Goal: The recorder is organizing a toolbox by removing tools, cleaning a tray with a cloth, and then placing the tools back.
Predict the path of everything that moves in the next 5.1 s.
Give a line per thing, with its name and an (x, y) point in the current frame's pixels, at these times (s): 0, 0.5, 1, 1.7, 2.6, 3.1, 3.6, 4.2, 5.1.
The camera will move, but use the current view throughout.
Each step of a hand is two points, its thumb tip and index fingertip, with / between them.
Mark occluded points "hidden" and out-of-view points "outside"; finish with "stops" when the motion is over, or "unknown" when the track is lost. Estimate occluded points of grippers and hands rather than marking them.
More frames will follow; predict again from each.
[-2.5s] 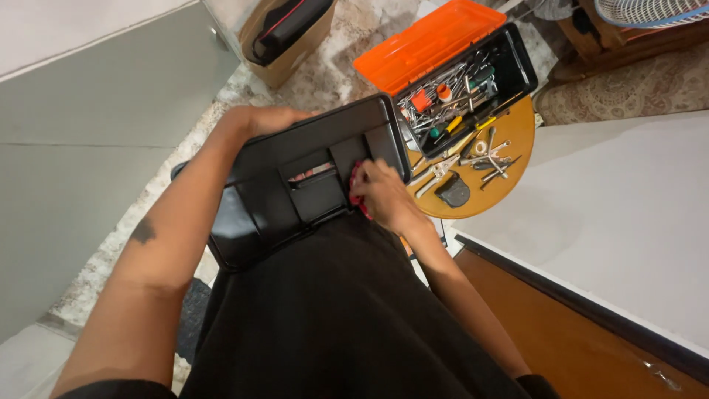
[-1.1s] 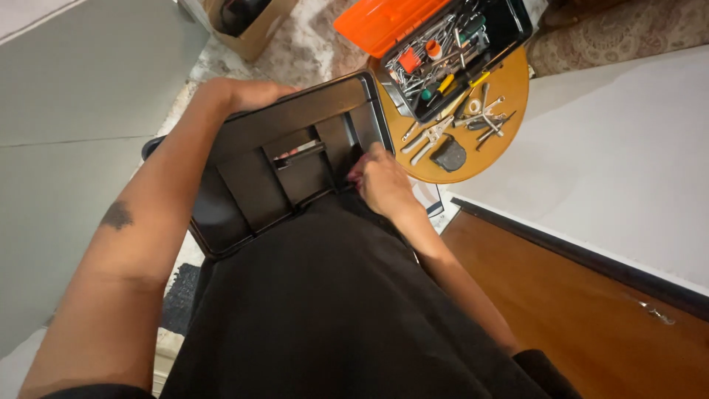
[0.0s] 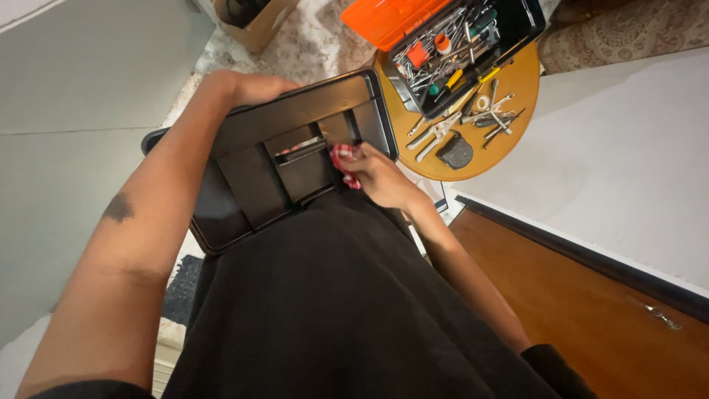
black plastic toolbox tray: (290, 162) (298, 164) (299, 161) (301, 157) (301, 160) (307, 160) (302, 158) (308, 165) (310, 154)
red and white checkered cloth: (346, 162) (366, 173) (357, 129) (386, 170) (389, 133) (404, 117) (389, 167) (388, 163) (421, 161)
left hand: (304, 89)/(310, 107) (314, 99)/(327, 105) (316, 95)/(325, 103) (316, 85)/(320, 114) (324, 88)/(324, 124) (334, 89)/(335, 126) (337, 89)/(327, 133) (351, 97)/(335, 141) (342, 92)/(326, 140)
right hand: (360, 177)/(339, 166) (379, 188)/(358, 177) (364, 148)/(358, 121) (395, 171)/(392, 172) (388, 141)/(392, 132) (397, 139)/(396, 109) (384, 174)/(388, 172) (393, 142)/(379, 130) (442, 150)/(425, 152)

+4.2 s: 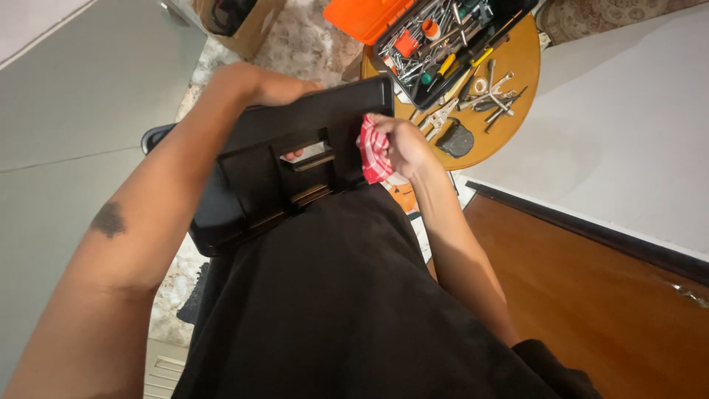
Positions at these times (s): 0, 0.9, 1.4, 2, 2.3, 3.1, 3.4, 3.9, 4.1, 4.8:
black plastic toolbox tray: (288, 164) (288, 153) (287, 153) (287, 160) (288, 159) (287, 163) (284, 160) (280, 157) (278, 152) (280, 151)
red and white checkered cloth: (374, 151) (407, 145) (554, 111) (358, 105) (358, 101) (361, 144) (367, 103) (352, 107) (360, 116) (360, 125)
left hand: (322, 89)/(313, 136) (312, 84)/(304, 136) (300, 79)/(304, 106) (304, 90)/(314, 122) (306, 88)/(312, 118) (294, 90)/(305, 104) (304, 83)/(310, 125) (296, 86)/(302, 127) (296, 75)/(297, 121) (292, 72)/(297, 92)
right hand: (377, 129)/(362, 118) (427, 131)/(411, 135) (587, 126)/(570, 85) (364, 127)/(377, 104) (367, 113)/(385, 94) (389, 158)/(388, 125) (374, 121)/(382, 127) (365, 141)/(391, 100) (372, 145)/(382, 151) (382, 144)/(384, 122)

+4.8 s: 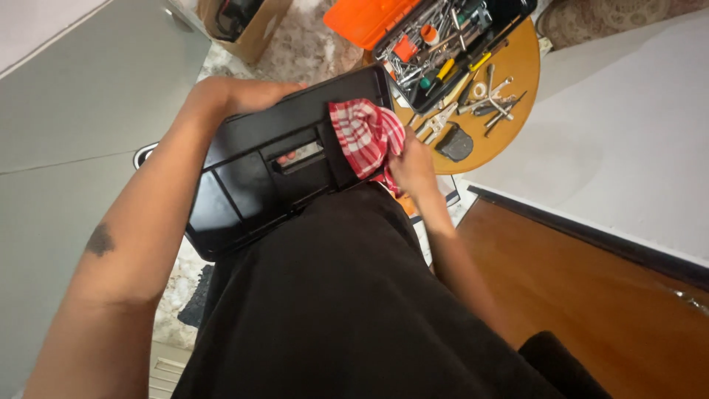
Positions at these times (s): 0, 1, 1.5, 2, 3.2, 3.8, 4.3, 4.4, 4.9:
black plastic toolbox tray: (290, 162) (316, 119) (302, 86) (325, 86) (301, 123) (318, 97) (325, 100) (333, 98) (306, 87)
red and white checkered cloth: (368, 137) (372, 93) (446, 106) (421, 19) outside (290, 102) (350, 104) (350, 107) (320, 74)
left hand: (305, 87)/(308, 106) (289, 64)/(316, 116) (204, 31)/(287, 72) (262, 52)/(273, 60) (319, 45)/(329, 49) (324, 42)/(342, 57) (322, 34)/(346, 59) (251, 33)/(296, 34) (285, 98)/(301, 73)
right hand: (389, 157)/(392, 135) (384, 106)/(384, 86) (505, 86)/(487, 66) (401, 62)/(398, 39) outside (348, 114)/(328, 80) (341, 139)/(329, 137) (350, 135)/(342, 147) (333, 92)/(329, 77)

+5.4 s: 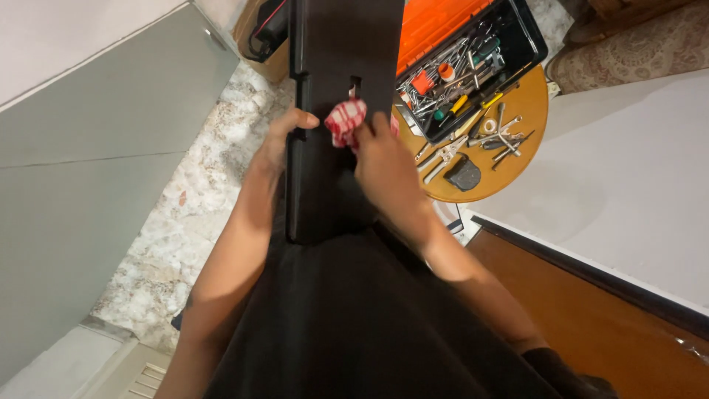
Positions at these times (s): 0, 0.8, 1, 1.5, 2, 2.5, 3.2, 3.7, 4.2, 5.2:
black plastic toolbox tray: (341, 113) (340, 115) (347, 115) (347, 117) (346, 116) (356, 120) (334, 110) (337, 113) (336, 110) (364, 132)
red and white checkered cloth: (347, 121) (335, 81) (348, 86) (353, 85) (349, 88) (361, 126) (332, 152) (337, 153) (330, 146) hidden
left hand: (309, 119)/(324, 113) (300, 122)/(331, 123) (305, 122)/(333, 123) (309, 125)/(319, 137) (305, 124)/(321, 132) (313, 127)/(325, 141) (293, 112)/(339, 104) (294, 112)/(338, 96) (293, 103)/(328, 97) (332, 145)/(348, 129)
right hand: (362, 148)/(360, 134) (356, 104)/(354, 86) (359, 108)/(358, 93) (365, 122)/(365, 93) (371, 130)/(364, 89) (368, 160)/(363, 153) (360, 160)/(349, 146) (361, 155)/(349, 146) (351, 151)/(340, 140) unknown

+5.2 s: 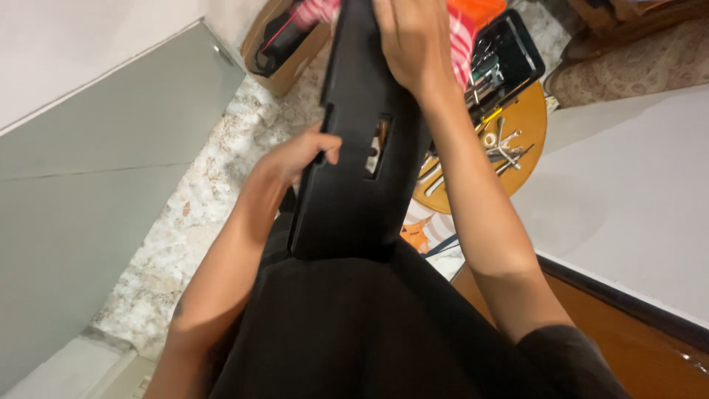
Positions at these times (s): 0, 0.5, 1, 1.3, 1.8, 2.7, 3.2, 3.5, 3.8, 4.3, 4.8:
black plastic toolbox tray: (368, 142) (374, 143) (366, 139) (349, 129) (288, 76) (322, 122) (345, 137) (344, 138) (337, 136) (345, 148) (360, 131)
red and white checkered cloth: hidden hidden hidden (406, 11) (398, 129) (321, 89) (347, 143) (346, 192) (342, 210) (376, 204) (399, 196)
left hand: (336, 154)/(352, 138) (345, 159)/(343, 154) (333, 161)/(354, 140) (314, 157)/(321, 154) (267, 114)/(280, 99) (286, 80)/(348, 102) (337, 105)/(354, 119) (355, 113)/(351, 116) (338, 102)/(339, 117) (320, 97)/(346, 117) (328, 87)/(359, 105)

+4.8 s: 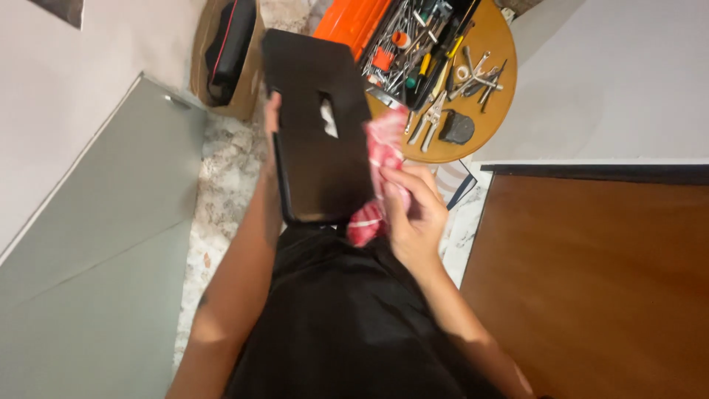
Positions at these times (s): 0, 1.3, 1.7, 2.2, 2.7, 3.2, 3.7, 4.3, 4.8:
black plastic toolbox tray: (321, 124) (328, 160) (355, 135) (355, 111) (331, 118) (329, 109) (338, 113) (320, 166) (271, 178)
red and white checkered cloth: (379, 172) (343, 93) (283, 153) (310, 168) (328, 197) (345, 179) (341, 178) (344, 111) (281, 184)
left hand: (272, 96)/(309, 100) (308, 132)/(311, 107) (310, 121)/(324, 103) (299, 122)/(302, 83) (287, 91)/(330, 93) (300, 114)/(294, 76) (296, 107)/(310, 83) (305, 148)/(301, 120) (218, 180)/(248, 168)
right hand: (383, 186)/(381, 171) (328, 111)/(315, 79) (292, 97)/(288, 103) (315, 187)/(299, 167) (337, 239)/(330, 218) (357, 203)/(334, 164) (339, 226)/(310, 189) (336, 146)/(321, 108) (302, 213)/(271, 195)

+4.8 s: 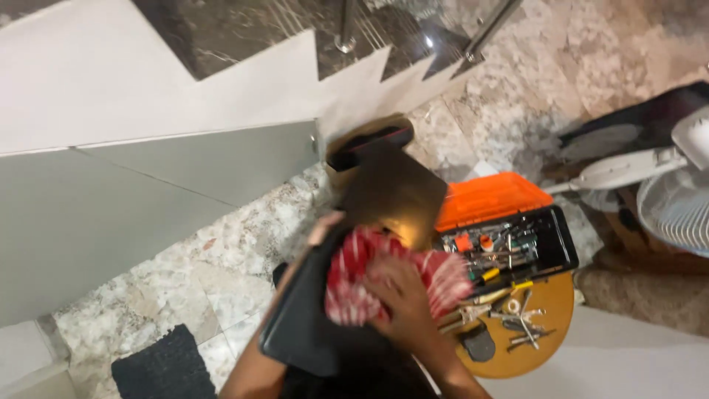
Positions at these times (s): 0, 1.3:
black plastic toolbox tray: (357, 255) (248, 192)
red and white checkered cloth: (379, 275) (377, 151)
left hand: (327, 222)/(350, 234) (267, 192)/(262, 186)
right hand: (368, 305)/(369, 276) (391, 117)/(389, 116)

